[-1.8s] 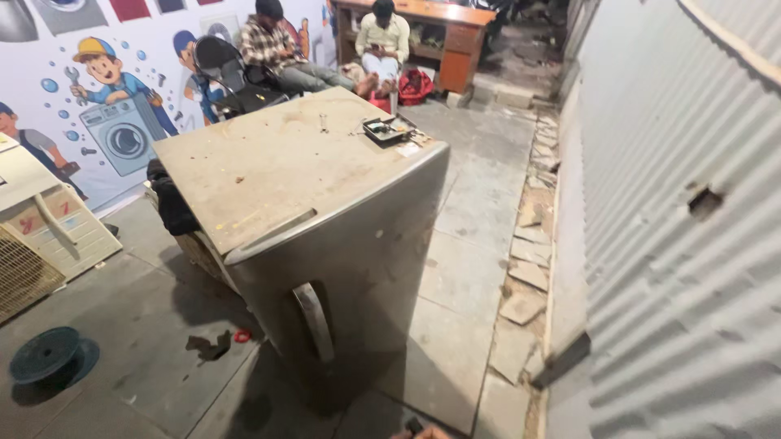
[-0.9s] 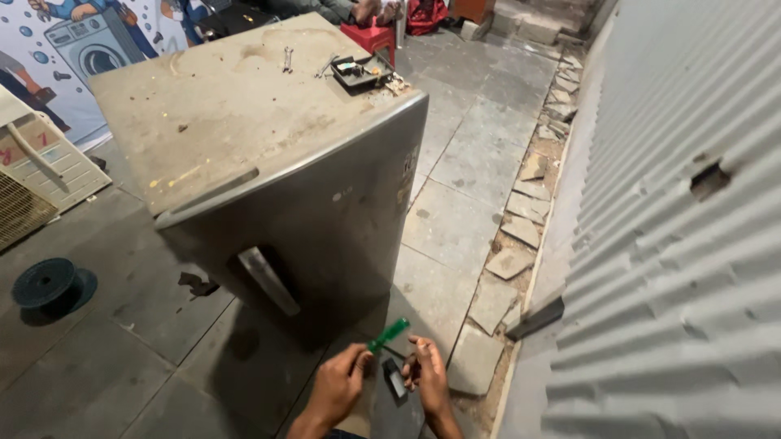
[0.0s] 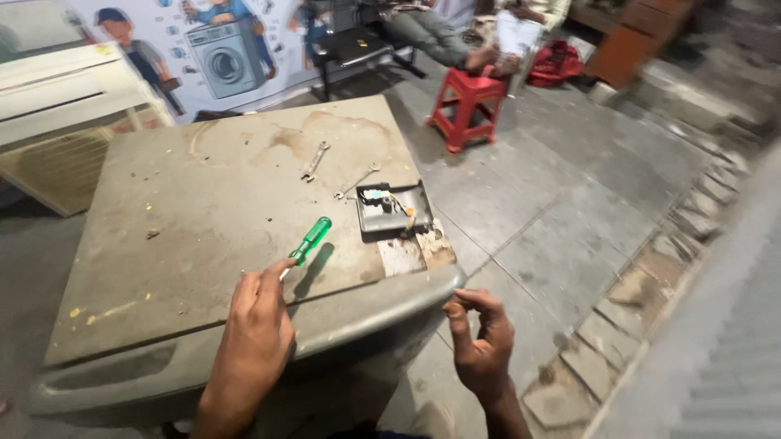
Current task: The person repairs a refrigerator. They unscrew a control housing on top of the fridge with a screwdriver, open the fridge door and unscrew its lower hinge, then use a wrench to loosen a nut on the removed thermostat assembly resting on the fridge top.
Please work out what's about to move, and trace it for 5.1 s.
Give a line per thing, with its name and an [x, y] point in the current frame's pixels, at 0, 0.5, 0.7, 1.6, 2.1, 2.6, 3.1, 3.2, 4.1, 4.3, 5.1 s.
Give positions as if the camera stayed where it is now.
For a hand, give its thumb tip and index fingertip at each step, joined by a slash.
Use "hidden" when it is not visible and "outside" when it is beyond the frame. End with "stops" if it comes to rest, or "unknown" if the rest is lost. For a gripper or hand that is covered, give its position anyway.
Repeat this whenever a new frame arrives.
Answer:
green-handled screwdriver: [303, 250] [307, 225] [296, 232] stops
grey plastic control housing with wiring: [393, 210] [393, 210] [393, 210] [393, 210] [382, 204] [368, 213] [353, 227] stops
thin open-ended steel wrench: [356, 182] [356, 182] [356, 182] [356, 182] [356, 182] [350, 183] [341, 159] [374, 149] [414, 202] [411, 202] [405, 203]
left hand: [277, 301]/[289, 259] [332, 258]/[303, 232] [312, 263]/[274, 248] [349, 241]/[306, 240] [401, 236]/[362, 221] [391, 227]/[374, 247] [380, 227]/[364, 260] [380, 230]/[364, 263] [379, 225]/[356, 258] stops
right hand: [453, 307]/[460, 292] [449, 232]/[448, 206] [424, 234]/[419, 181] [382, 209]/[339, 172] [354, 178]/[332, 168] [356, 182]/[332, 175] [353, 170]/[347, 168] [375, 170]/[358, 158] [405, 203]/[409, 192] [403, 204]/[409, 193] [401, 202]/[398, 202]

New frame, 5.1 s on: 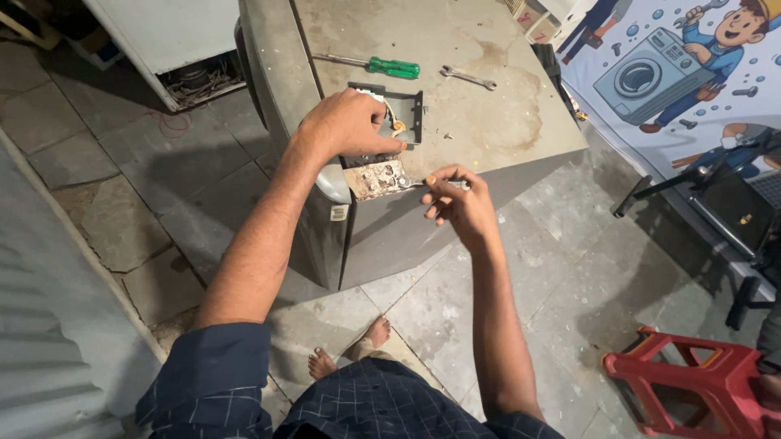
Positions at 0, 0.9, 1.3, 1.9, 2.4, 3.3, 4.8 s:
thin open-ended steel wrench: [432, 183] [491, 136] [480, 112] [473, 119] [466, 124] stops
thicker open-ended steel wrench: [469, 78] [469, 78] [469, 78] [457, 75] [448, 169] [399, 205] [393, 201]
left hand: [398, 153]/[363, 135] [396, 152]/[362, 133] [397, 151]/[362, 130] [395, 146]/[365, 126] [397, 146]/[371, 124] [395, 145]/[368, 123] [388, 140]/[357, 119]
right hand: [434, 180]/[435, 180] [492, 140]/[494, 139] [474, 93]/[477, 82] [450, 76]/[440, 58] [469, 178]/[471, 180] [403, 218]/[410, 204] [389, 203]/[382, 198]

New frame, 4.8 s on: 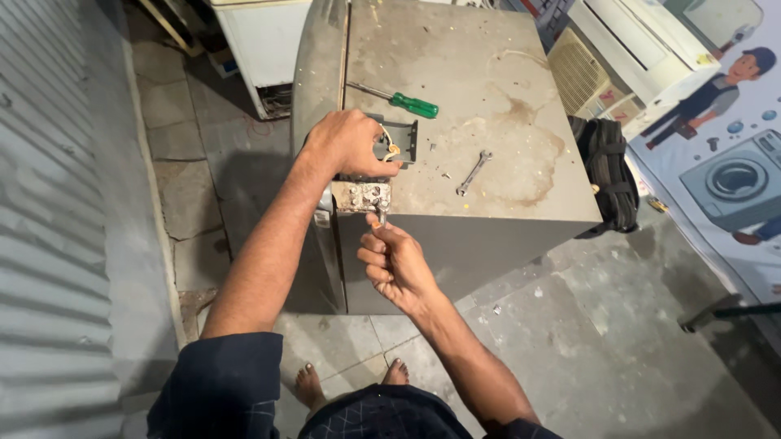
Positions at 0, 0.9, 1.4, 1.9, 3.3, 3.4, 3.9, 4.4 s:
thicker open-ended steel wrench: [382, 227] [381, 223] [383, 226] [415, 285] [367, 235] [365, 238] [362, 232] [368, 222]
left hand: [393, 170]/[372, 146] [391, 168]/[368, 142] [387, 170]/[365, 145] [394, 167]/[374, 143] [404, 177]/[387, 151] [404, 176]/[387, 152] [403, 175]/[386, 150] [401, 173]/[381, 148]
right hand: [375, 227]/[370, 220] [372, 236]/[366, 231] [377, 244]/[370, 238] [423, 274]/[397, 296] [380, 217]/[358, 225] [378, 211]/[362, 225] [380, 206]/[358, 217] [389, 211]/[366, 229]

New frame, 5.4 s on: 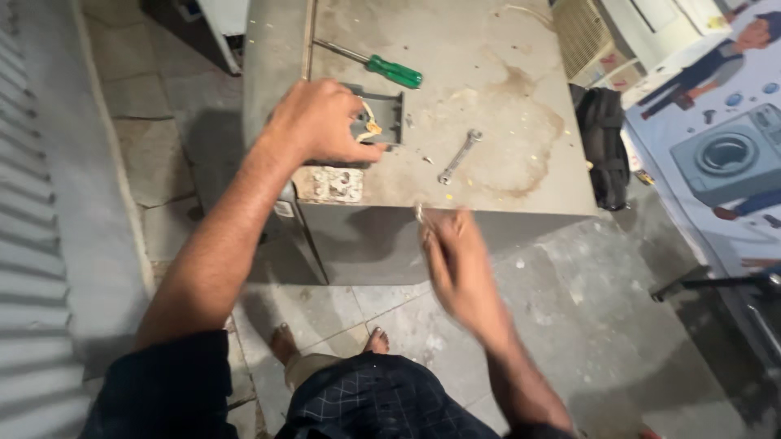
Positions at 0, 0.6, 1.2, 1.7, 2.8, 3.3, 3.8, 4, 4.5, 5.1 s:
thin open-ended steel wrench: [459, 156] [457, 153] [468, 235] [349, 225] [354, 221] [351, 218] [350, 223] [348, 222] [351, 219] [355, 215]
thicker open-ended steel wrench: [427, 228] [499, 160] stops
right hand: [428, 236]/[422, 218] [438, 183]/[453, 158] [472, 249]/[478, 239] [349, 243]/[348, 221] [357, 226]/[340, 211] [402, 197]/[346, 221] [412, 211]/[346, 219] [407, 206]/[349, 222] [403, 197]/[355, 229] [406, 199]/[356, 223]

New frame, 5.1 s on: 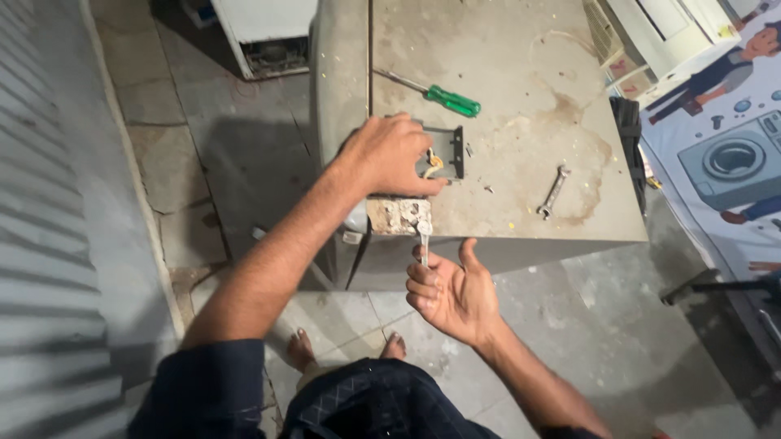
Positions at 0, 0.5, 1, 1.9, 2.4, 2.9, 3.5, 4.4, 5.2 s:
grey plastic control housing with wiring: [431, 152] [435, 155] [434, 155] [436, 156] [435, 164] stops
thin open-ended steel wrench: [425, 250] [422, 250] [459, 248] [436, 251] [441, 255] [445, 245] [440, 250] [442, 245] [440, 264]
left hand: [439, 185]/[413, 157] [443, 187]/[415, 160] [441, 188]/[411, 162] [443, 187]/[419, 162] [448, 201]/[458, 182] [426, 252]/[435, 240] [425, 253]/[423, 252] [420, 248]/[424, 245] [438, 277]/[443, 241]
right hand: [470, 231]/[424, 257] [429, 254]/[420, 254] [462, 257]/[452, 259] [438, 249]/[439, 241] [435, 248]/[442, 244] [463, 241]/[449, 255] [458, 239]/[441, 253] [454, 237]/[447, 257] [502, 261]/[466, 250]

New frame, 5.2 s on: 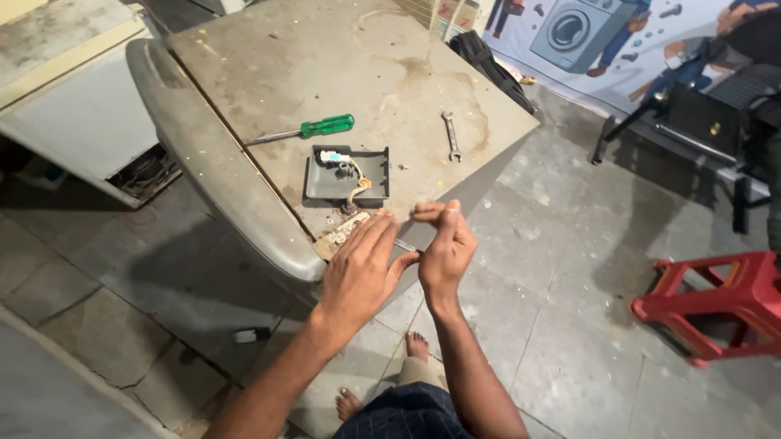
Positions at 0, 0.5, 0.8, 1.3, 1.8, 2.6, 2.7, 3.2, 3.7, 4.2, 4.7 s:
thin open-ended steel wrench: [406, 246] [411, 251] [411, 254] [414, 261] [413, 276] [407, 265] [407, 251] [409, 229] [441, 210] [385, 266] [383, 270]
left hand: [413, 258]/[396, 226] [423, 253]/[401, 237] [423, 260]/[382, 213] [419, 264]/[392, 235] [411, 284]/[398, 258] [388, 268]/[383, 244] [403, 259]/[383, 228] [364, 232]/[364, 198] [343, 229]/[362, 209] [357, 230]/[365, 213] [359, 245]/[371, 238]
right hand: [453, 210]/[420, 220] [471, 213]/[430, 225] [468, 222]/[428, 239] [471, 244]/[435, 264] [464, 249]/[440, 274] [439, 238]/[421, 259] [434, 224]/[417, 243] [404, 227]/[403, 224] [435, 220]/[427, 204] [382, 274]/[376, 253] [380, 274]/[375, 255]

